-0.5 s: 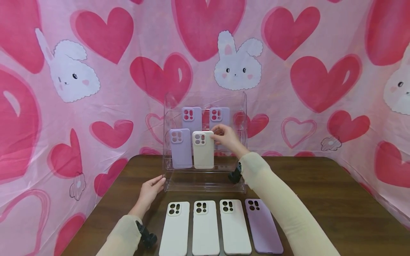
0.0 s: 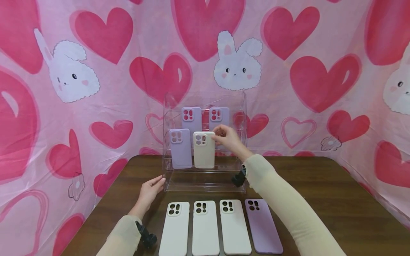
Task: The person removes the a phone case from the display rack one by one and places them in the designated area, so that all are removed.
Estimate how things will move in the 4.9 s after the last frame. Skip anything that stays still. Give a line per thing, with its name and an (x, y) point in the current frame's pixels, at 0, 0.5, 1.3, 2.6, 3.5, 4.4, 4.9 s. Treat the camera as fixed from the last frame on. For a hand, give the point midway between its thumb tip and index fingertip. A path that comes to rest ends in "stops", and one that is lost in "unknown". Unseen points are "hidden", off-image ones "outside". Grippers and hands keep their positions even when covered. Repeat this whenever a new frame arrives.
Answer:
cream white phone case: (204, 150) (208, 149) (225, 162) (264, 183) (291, 212) (292, 223) (292, 223)
right hand: (212, 135) (218, 133) (237, 144) (278, 163) (295, 190) (290, 202) (290, 203)

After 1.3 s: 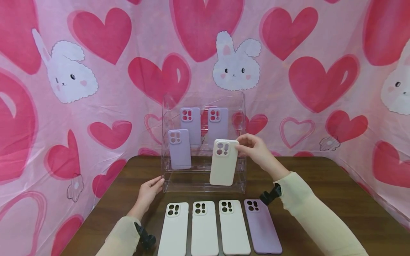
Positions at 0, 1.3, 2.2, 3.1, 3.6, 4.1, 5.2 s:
cream white phone case: (224, 162) (263, 184) (290, 212) (291, 223) stops
right hand: (236, 145) (277, 163) (294, 190) (289, 202) (289, 204) (288, 196) (254, 154)

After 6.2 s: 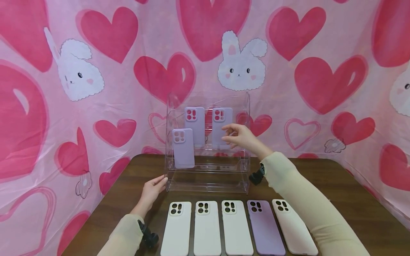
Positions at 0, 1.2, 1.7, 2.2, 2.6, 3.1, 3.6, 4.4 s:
lavender phone case: (183, 149) (183, 149) (183, 149) (183, 150) (184, 150) (188, 146) (199, 148) (228, 159)
right hand: (222, 135) (190, 132) (188, 132) (188, 135) (190, 135) (196, 131) (208, 131) (239, 142)

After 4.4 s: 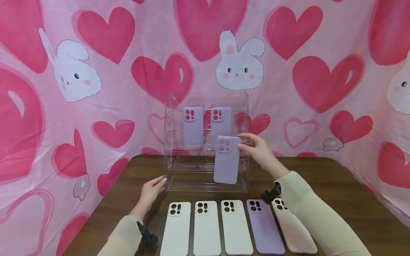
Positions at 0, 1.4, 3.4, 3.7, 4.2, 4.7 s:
lavender phone case: (227, 159) (287, 178) (323, 224) stops
right hand: (238, 142) (299, 158) (322, 205) (324, 205) (324, 204) (317, 188)

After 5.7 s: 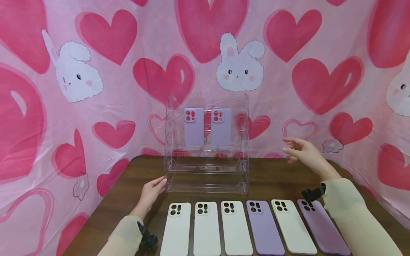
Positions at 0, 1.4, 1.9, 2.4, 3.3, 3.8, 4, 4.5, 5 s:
lavender phone case: (221, 129) (221, 129) (221, 129) (220, 130) (220, 129) (223, 125) (225, 126) (245, 128) (267, 134)
right hand: (285, 145) (236, 117) (230, 114) (229, 119) (229, 126) (232, 123) (235, 124) (254, 127) (278, 134)

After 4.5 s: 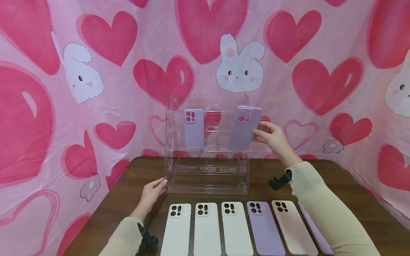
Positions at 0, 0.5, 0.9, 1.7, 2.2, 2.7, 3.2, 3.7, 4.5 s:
lavender phone case: (245, 129) (268, 135) (277, 145) (278, 169) (278, 176) (279, 178) (280, 180) stops
right hand: (254, 128) (278, 135) (289, 145) (288, 166) (288, 174) (288, 175) (287, 179) (289, 182) (281, 167)

